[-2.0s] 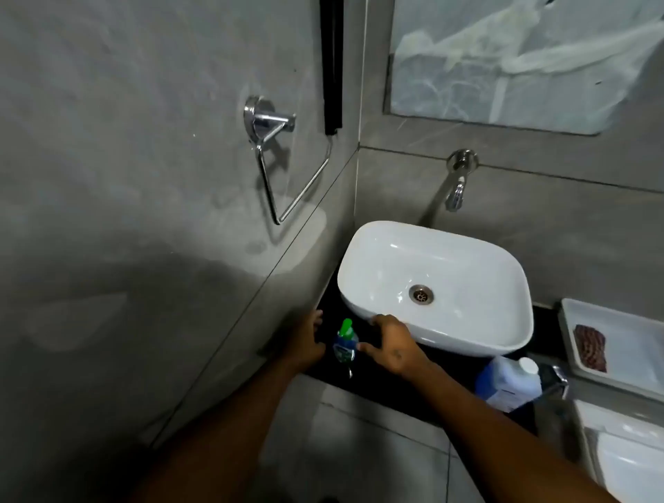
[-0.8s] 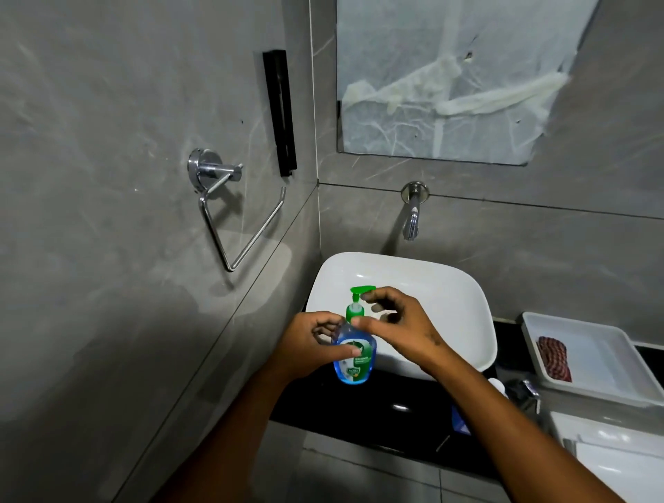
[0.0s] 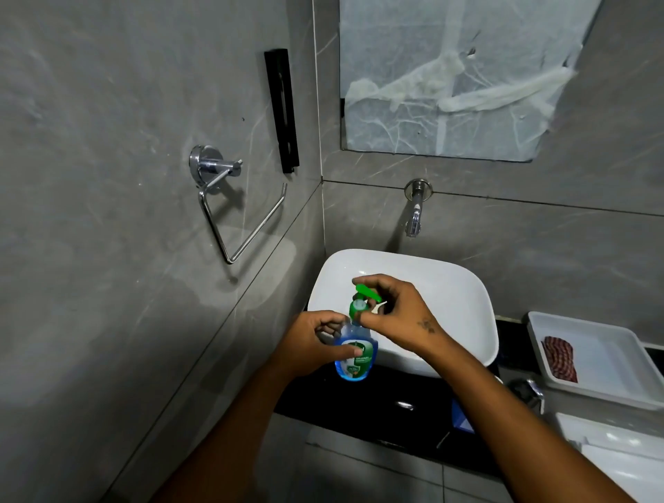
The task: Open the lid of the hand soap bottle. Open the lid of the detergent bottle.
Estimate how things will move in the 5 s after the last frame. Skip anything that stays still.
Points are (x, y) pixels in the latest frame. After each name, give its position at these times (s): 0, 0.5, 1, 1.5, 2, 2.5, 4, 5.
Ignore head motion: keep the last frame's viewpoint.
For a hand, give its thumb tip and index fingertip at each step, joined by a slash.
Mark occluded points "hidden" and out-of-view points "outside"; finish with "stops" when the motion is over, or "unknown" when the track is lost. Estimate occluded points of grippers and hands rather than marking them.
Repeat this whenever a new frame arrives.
clear hand soap bottle with green label: (355, 354) (347, 355) (325, 372) (295, 407) (326, 394) (353, 396) stops
green pump lid with tube: (361, 303) (391, 266) (387, 345) (340, 385) (359, 379) stops
square bottle of blue detergent: (463, 415) (463, 415) (463, 415) (463, 415) (463, 415) (463, 415) (481, 404) (478, 407)
left hand: (355, 345)/(352, 325) (351, 354)/(347, 330) (332, 381)/(327, 350) (299, 417)/(294, 388) (329, 411)/(322, 381) (355, 414)/(349, 385) (483, 420)/(476, 383) (481, 424)/(474, 386)
right hand: (354, 315)/(351, 287) (377, 276)/(384, 257) (381, 354)/(380, 346) (358, 385)/(349, 375) (351, 396)/(345, 395) (374, 400)/(370, 401) (483, 387)/(489, 377) (492, 403)/(480, 378)

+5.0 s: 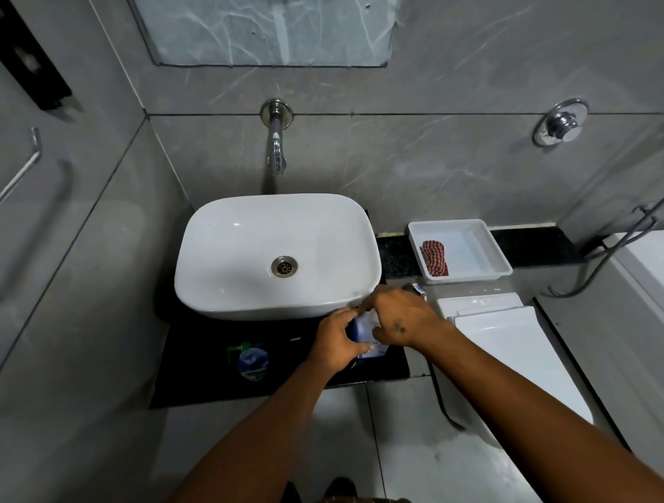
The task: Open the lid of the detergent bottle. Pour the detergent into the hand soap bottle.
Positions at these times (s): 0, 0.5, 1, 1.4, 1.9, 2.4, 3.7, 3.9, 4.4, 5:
clear hand soap bottle with green label: (252, 363) (252, 363) (252, 363) (252, 363) (252, 363) (252, 364) (319, 270) (313, 270) (311, 271) (317, 272)
square bottle of blue detergent: (367, 334) (372, 338) (368, 339) (368, 339) (369, 338) (368, 340) (391, 216) (387, 217) (381, 215) (387, 212)
small white screw cap: hidden hidden (377, 313) (407, 341) (390, 341) hidden (384, 357) stops
left hand: (372, 346)/(364, 314) (373, 350)/(368, 317) (364, 354)/(358, 320) (365, 355)/(355, 320) (372, 355)/(355, 312) (264, 385)/(232, 330) (327, 278)/(314, 243) (322, 276)/(309, 241) (322, 271)/(306, 236) (328, 272)/(313, 237)
right hand: (375, 331)/(364, 309) (374, 322)/(379, 313) (377, 323)/(365, 301) (401, 351)/(408, 348) (388, 354)/(396, 326) (371, 362)/(369, 313) (380, 246)/(388, 173) (381, 248)/(385, 177) (383, 246)/(372, 174) (391, 243)/(379, 173)

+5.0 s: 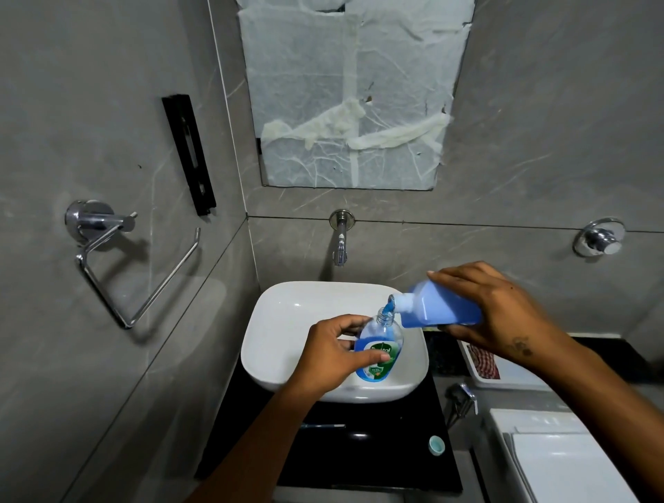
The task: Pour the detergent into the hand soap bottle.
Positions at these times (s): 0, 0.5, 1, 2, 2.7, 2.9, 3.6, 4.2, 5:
clear hand soap bottle with green label: (378, 349) (379, 349) (378, 351) (376, 353) (378, 355) (377, 356) (377, 357) (377, 360) (372, 368)
square bottle of blue detergent: (439, 304) (442, 303) (443, 299) (446, 299) (446, 300) (445, 301) (444, 305) (442, 311) (432, 339)
left hand: (387, 351)/(377, 319) (389, 350)/(378, 319) (388, 354)/(377, 322) (387, 358)/(376, 328) (389, 362)/(378, 331) (389, 363)/(378, 331) (388, 366)/(377, 333) (389, 367)/(377, 334) (379, 377)/(369, 347)
right hand: (443, 330)/(432, 273) (446, 328)/(435, 272) (448, 326)/(435, 270) (449, 324)/(437, 269) (450, 325)/(436, 268) (449, 327)/(436, 270) (449, 329)/(435, 273) (447, 332)/(432, 275) (432, 362)/(426, 305)

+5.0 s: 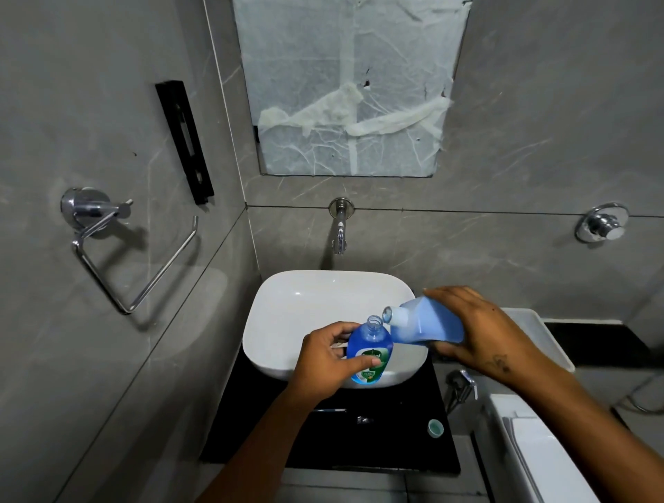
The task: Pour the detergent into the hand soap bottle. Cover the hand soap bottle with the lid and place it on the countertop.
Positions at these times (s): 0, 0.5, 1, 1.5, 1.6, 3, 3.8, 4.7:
clear hand soap bottle with green label: (369, 353) (357, 372) (351, 386) (295, 416) (279, 432) (329, 394) (325, 384) (328, 383)
green pump lid with tube: (321, 411) (321, 411) (321, 411) (321, 411) (321, 411) (333, 286) (324, 344) (328, 343)
square bottle of blue detergent: (426, 322) (418, 398) (409, 415) (401, 416) stops
left hand: (377, 361)/(367, 332) (364, 381)/(354, 351) (358, 396)/(346, 366) (305, 433)/(287, 402) (288, 448)/(270, 418) (335, 403)/(323, 371) (334, 385)/(322, 352) (334, 383)/(323, 351)
right hand: (429, 346)/(424, 290) (416, 415)/(421, 373) (420, 438)/(417, 395) (336, 373)/(329, 356) (308, 390)/(301, 378) (336, 304)/(336, 260) (319, 358)/(319, 332) (332, 348)/(315, 340)

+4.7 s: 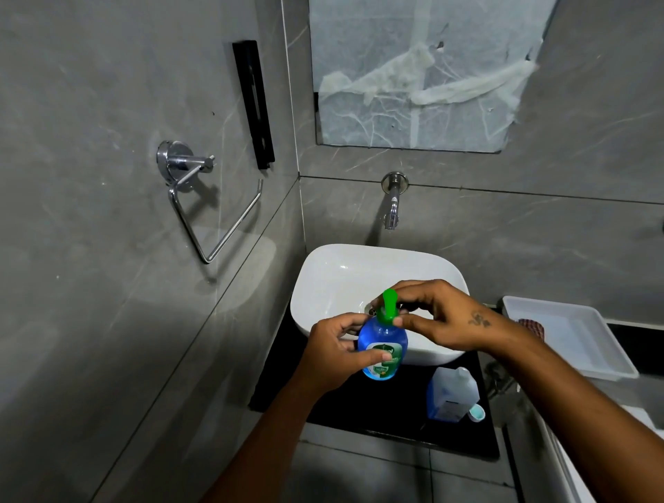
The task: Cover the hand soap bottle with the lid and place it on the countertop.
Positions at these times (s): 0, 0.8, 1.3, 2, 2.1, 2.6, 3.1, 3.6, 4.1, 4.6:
clear hand soap bottle with green label: (382, 351) (379, 344) (377, 339) (376, 330) (377, 329) (377, 329) (378, 331) (380, 334) (379, 333) (348, 345)
green pump lid with tube: (387, 311) (382, 303) (383, 294) (383, 290) (385, 289) (384, 285) (387, 292) (391, 295) (385, 293) (352, 315)
left hand: (388, 351)/(377, 320) (386, 345)/(376, 317) (382, 337)/(375, 310) (381, 327)/(373, 300) (382, 327)/(375, 299) (381, 325)/(373, 300) (383, 328)/(375, 303) (384, 331)/(377, 305) (382, 330)/(375, 307) (355, 352)/(350, 322)
right hand: (391, 316)/(374, 307) (382, 320)/(372, 302) (381, 311)/(378, 301) (379, 307)/(380, 280) (380, 306)/(385, 289) (383, 300)/(391, 283) (379, 306)/(382, 279) (375, 311)/(377, 287) (389, 285)/(379, 275) (375, 327)/(368, 330)

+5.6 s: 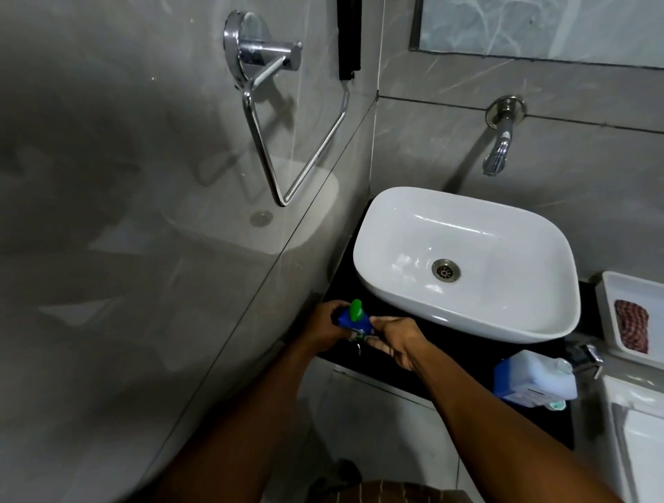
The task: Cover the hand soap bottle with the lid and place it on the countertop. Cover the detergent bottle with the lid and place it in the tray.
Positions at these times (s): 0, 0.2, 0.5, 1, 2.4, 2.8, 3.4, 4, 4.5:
small white screw cap: (556, 404) (556, 404) (556, 404) (562, 402) (577, 365) (577, 370) (576, 372) (567, 369) (566, 367)
left hand: (348, 340)/(347, 314) (347, 343)/(337, 307) (368, 379)/(355, 352) (548, 406)/(537, 351) (544, 396)/(539, 356) (545, 400)/(539, 357) stops
right hand: (370, 320)/(366, 322) (377, 325)/(376, 329) (471, 443)/(469, 436) (555, 412)/(554, 385) (570, 375)/(555, 347) (567, 381)/(586, 369) (575, 386)/(563, 351) (558, 379)/(564, 361) (582, 364)/(578, 370)

